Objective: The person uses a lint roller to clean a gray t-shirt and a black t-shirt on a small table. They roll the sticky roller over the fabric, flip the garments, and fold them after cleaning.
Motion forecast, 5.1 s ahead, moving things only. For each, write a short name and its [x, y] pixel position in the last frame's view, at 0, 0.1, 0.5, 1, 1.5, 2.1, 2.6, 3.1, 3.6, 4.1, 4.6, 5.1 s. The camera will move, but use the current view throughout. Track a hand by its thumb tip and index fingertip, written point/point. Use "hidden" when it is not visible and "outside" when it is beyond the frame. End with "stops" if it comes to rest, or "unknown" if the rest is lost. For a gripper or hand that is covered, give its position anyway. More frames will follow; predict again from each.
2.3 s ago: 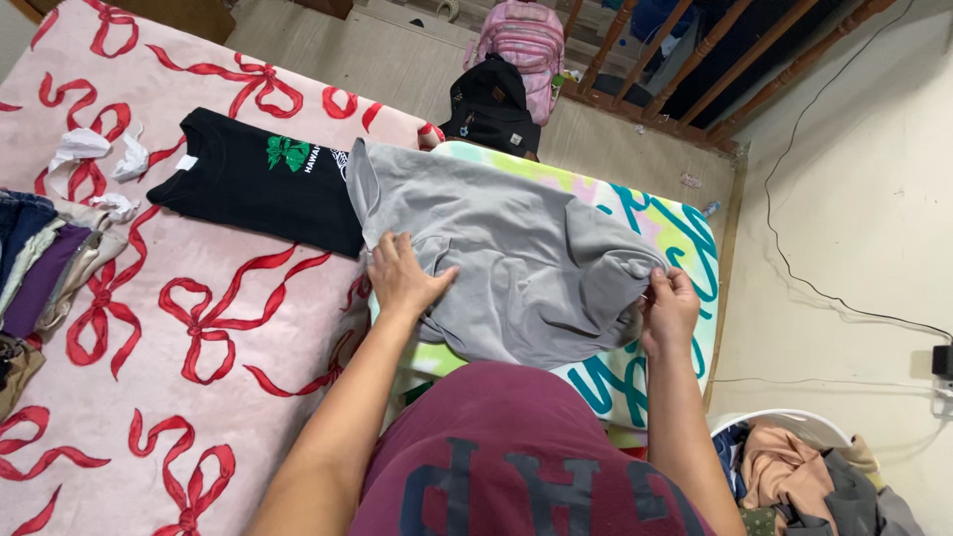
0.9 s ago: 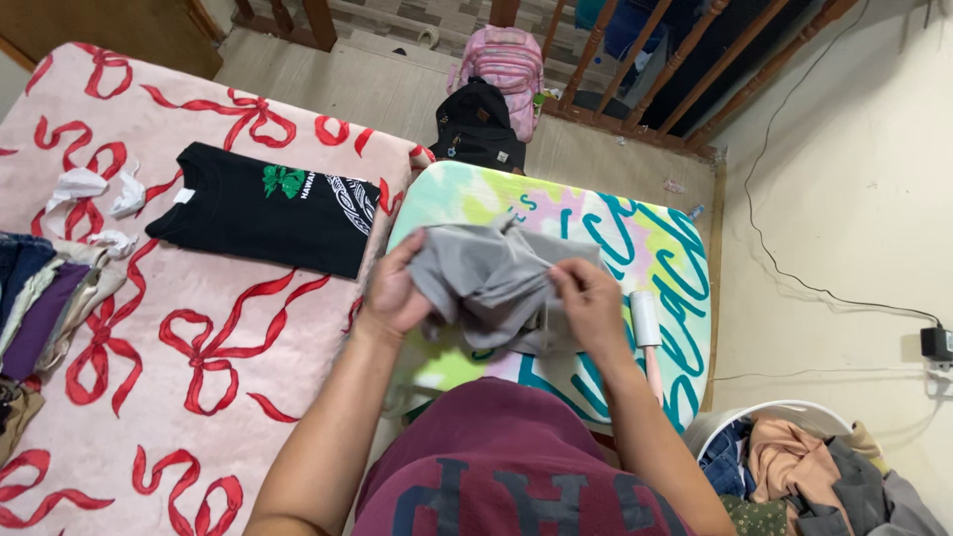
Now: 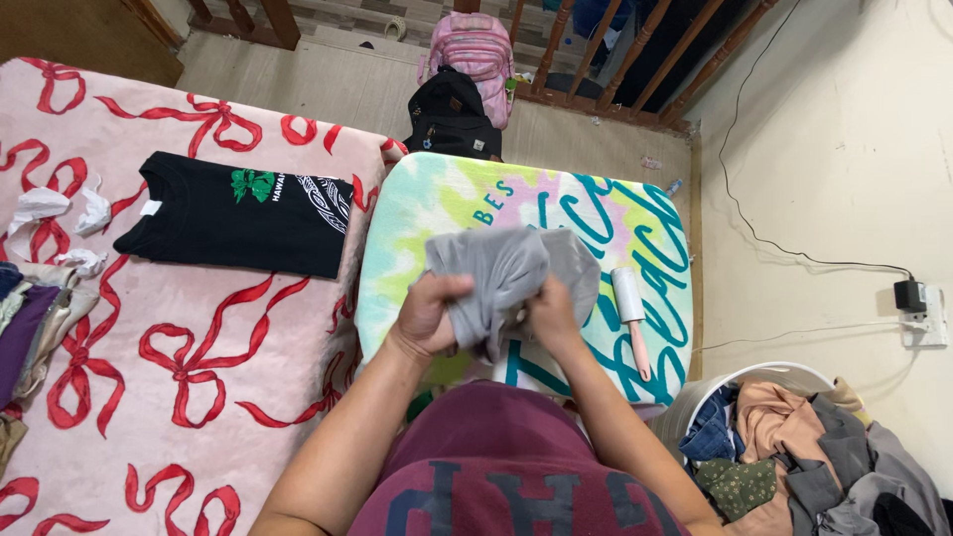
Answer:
gray t-shirt: [503, 280] [494, 269] [544, 249] [550, 259] [493, 266] [506, 284] [458, 293] [491, 289] [518, 167] [510, 218] [473, 249] [462, 244]
left hand: [464, 281]/[497, 250] [485, 301]/[501, 251] [416, 271]/[411, 243] [437, 239]/[485, 244] [402, 216]/[457, 205] [436, 271]/[453, 267] [364, 313]/[337, 308] [327, 292]/[338, 294] [446, 149]/[451, 141] [308, 229]/[319, 225] [451, 359]/[449, 367] [392, 357]/[405, 356]
right hand: [524, 286]/[515, 272] [559, 270]/[544, 253] [635, 250]/[643, 230] [698, 187]/[718, 167] [565, 273]/[563, 274] [490, 338]/[482, 337] [499, 176]/[498, 167] [614, 219]/[620, 216] [599, 160]/[594, 182] [565, 351]/[563, 322] [583, 250]/[591, 235] [573, 189]/[567, 192]

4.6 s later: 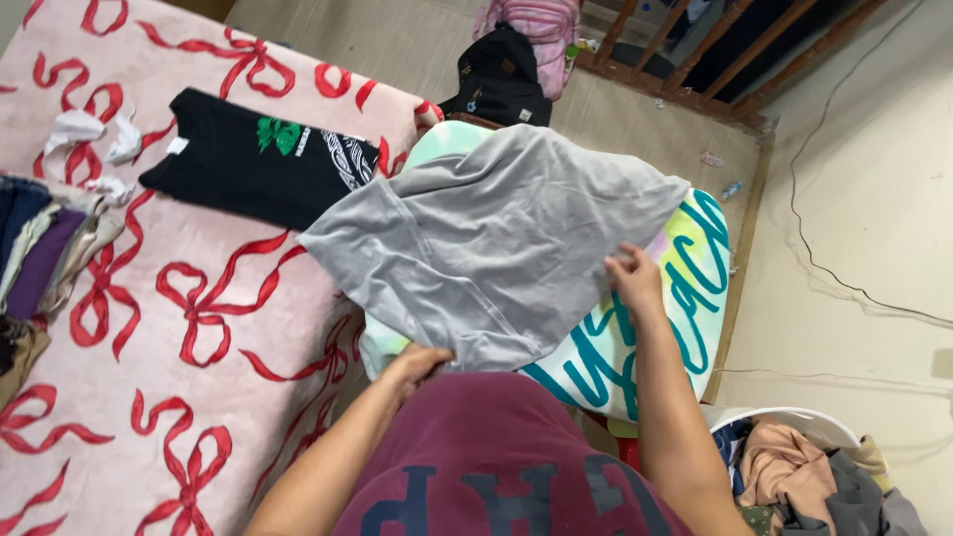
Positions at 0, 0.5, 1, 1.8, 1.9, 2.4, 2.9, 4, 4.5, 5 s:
gray t-shirt: [491, 241] [481, 234] [519, 156] [483, 246] stops
left hand: [450, 351]/[448, 357] [390, 342]/[405, 341] [210, 188]/[237, 163] [329, 253]/[305, 239] [356, 294]/[334, 274] [607, 307]/[610, 286] [600, 236]/[598, 242] [625, 231]/[617, 221] [656, 245]/[639, 249] [652, 251]/[638, 241]
right hand: [607, 262]/[618, 247] [609, 193]/[603, 195] [859, 140]/[842, 111] [696, 330]/[711, 321] [644, 357]/[670, 348] [627, 310]/[639, 307] [624, 298]/[633, 289] [658, 278]/[659, 272] [646, 283]/[665, 264] [656, 282]/[664, 253]

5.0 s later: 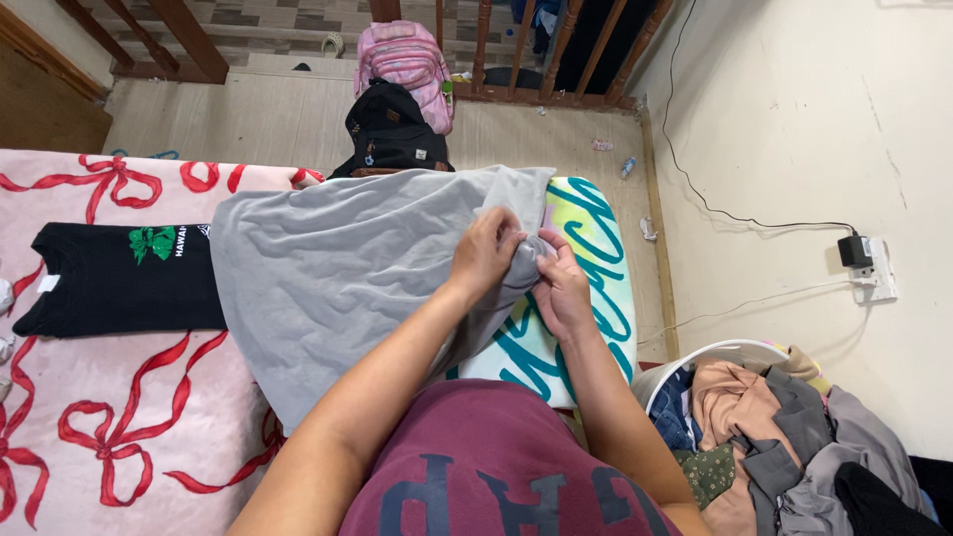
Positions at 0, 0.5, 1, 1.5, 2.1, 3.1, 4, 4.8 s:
gray t-shirt: [369, 271] [368, 273] [368, 279] [396, 278] [418, 282] [457, 135] [452, 263] [456, 261]
lint roller with pink handle: hidden hidden [625, 307] [638, 300] [694, 246] [861, 137] [375, 341] [325, 332]
left hand: [524, 231]/[511, 226] [510, 254]/[507, 258] [532, 289]/[531, 283] [354, 360]/[355, 354] [264, 404]/[269, 400] [128, 190]/[136, 158] [279, 354]/[268, 353] [290, 359]/[286, 360]
right hand: [541, 259]/[543, 230] [533, 267]/[551, 242] [591, 337]/[596, 335] [600, 320]/[605, 329] [663, 278]/[663, 287] [815, 144]/[817, 145] [408, 363]/[410, 351] [375, 353]/[366, 342]

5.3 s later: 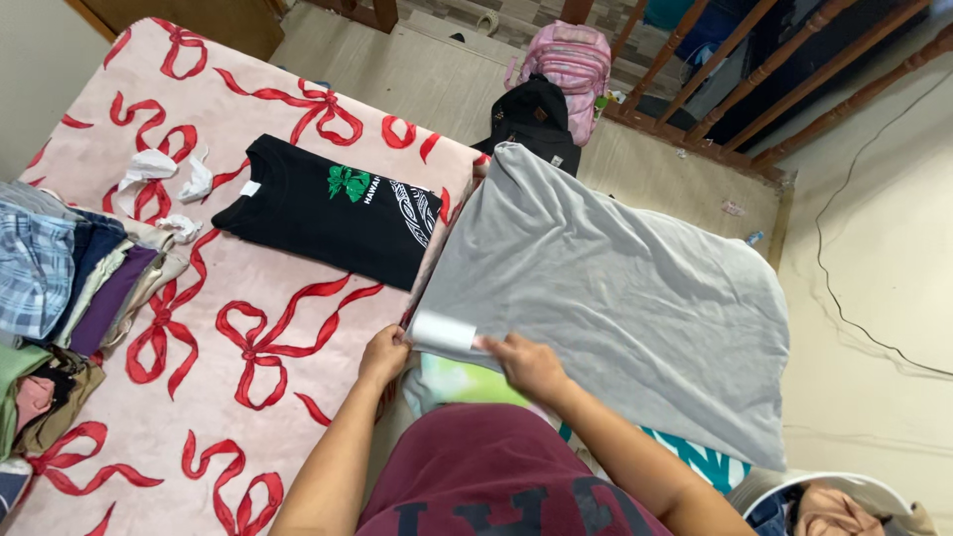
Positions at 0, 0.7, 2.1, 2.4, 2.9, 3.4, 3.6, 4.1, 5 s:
gray t-shirt: [603, 298] [614, 301] [595, 313] [617, 311] [617, 311] [617, 311] [617, 311] [617, 311] [700, 247]
lint roller with pink handle: [451, 335] [461, 305] [627, 234] [561, 267] [753, 361] [782, 435] [796, 439] [810, 450] outside
left hand: [414, 341]/[406, 344] [409, 342]/[408, 345] [401, 338]/[400, 341] [432, 313]/[422, 298] [518, 382]/[526, 302] [520, 374]/[528, 289] [521, 373]/[529, 287] [514, 353]/[496, 274] [464, 153]/[484, 150]
right hand: [502, 353]/[486, 341] [505, 329]/[494, 315] [633, 267]/[632, 263] [579, 313]/[574, 312] [715, 379]/[733, 372] [775, 467]/[754, 463] [773, 486]/[775, 468] [788, 480]/[792, 478] outside

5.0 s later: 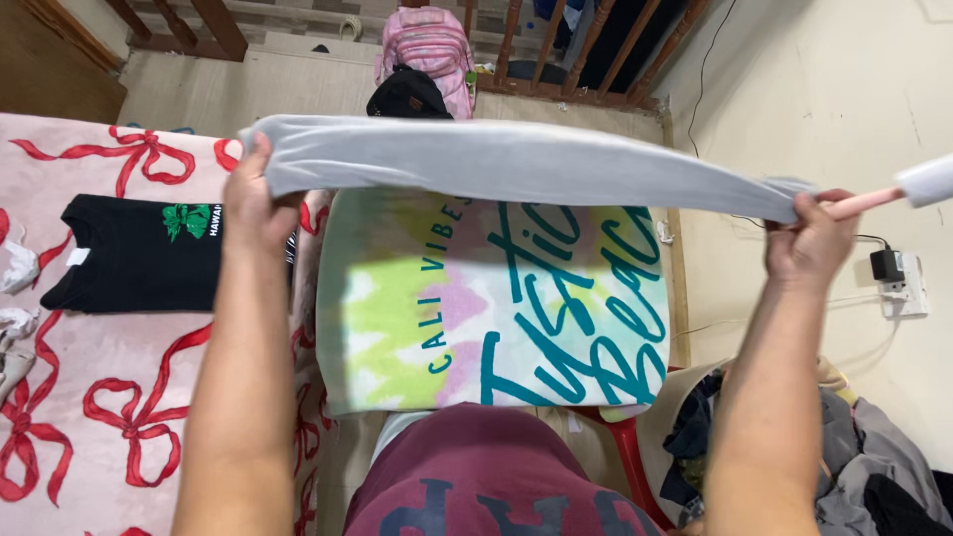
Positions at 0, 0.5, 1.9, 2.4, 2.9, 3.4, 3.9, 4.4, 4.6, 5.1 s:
gray t-shirt: [521, 164] [491, 277] stops
lint roller with pink handle: [916, 186] [762, 316] [656, 235] [558, 240] [541, 264] [545, 250] [497, 247] [562, 168] [428, 270] [448, 180]
left hand: [258, 133]/[284, 125] [289, 355]/[291, 359] [427, 347]/[385, 267] [428, 348]/[387, 267] [433, 345]/[389, 268] [430, 348]/[387, 269] [429, 351]/[387, 273] [430, 353]/[388, 273] [431, 348]/[383, 278] [431, 338]/[381, 280]
right hand: [803, 200]/[833, 198] [692, 352]/[707, 347] [656, 267]/[648, 286] [588, 289]/[575, 261] [581, 301]/[576, 277] [577, 294]/[571, 282] [523, 280]/[526, 284] [565, 208]/[568, 209] [482, 290]/[463, 281] [475, 219]/[467, 207]

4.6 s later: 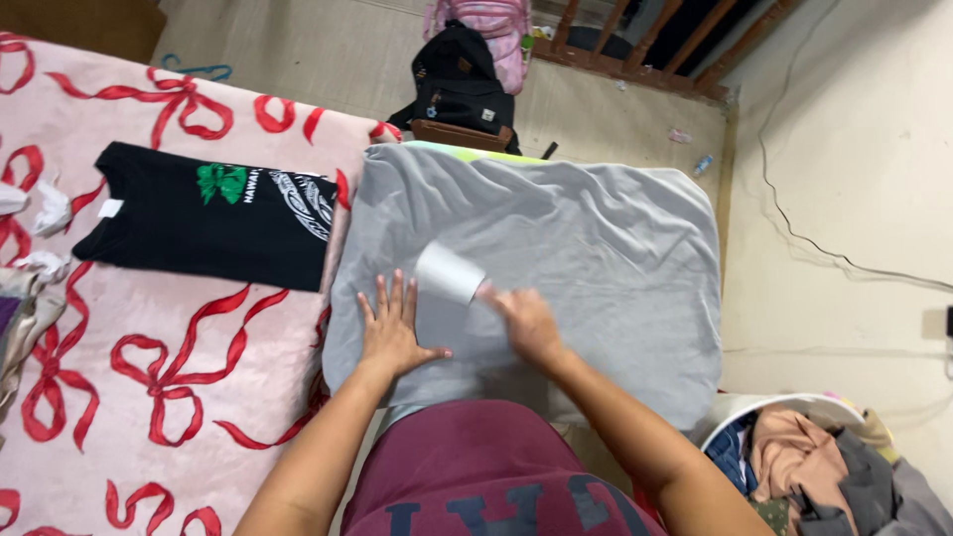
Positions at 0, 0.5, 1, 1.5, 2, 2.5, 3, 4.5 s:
gray t-shirt: [529, 286] [529, 286] [529, 286] [529, 286] [529, 286] [529, 286] [529, 286] [546, 304]
lint roller with pink handle: [456, 277] [487, 183] [443, 132] [433, 126] [613, 271] [513, 329] [542, 259] [508, 236]
left hand: [450, 359]/[408, 279] [451, 349]/[406, 281] [448, 345]/[405, 278] [449, 348]/[406, 280] [445, 350]/[401, 283] [444, 358]/[400, 289] [444, 356]/[399, 292] [406, 180]/[405, 150]
right hand: [510, 306]/[490, 293] [511, 228]/[504, 213] [476, 177]/[461, 159] [468, 175]/[453, 146] [627, 320]/[628, 295] [550, 371]/[539, 346] [559, 301]/[561, 303] [532, 284]/[529, 263]

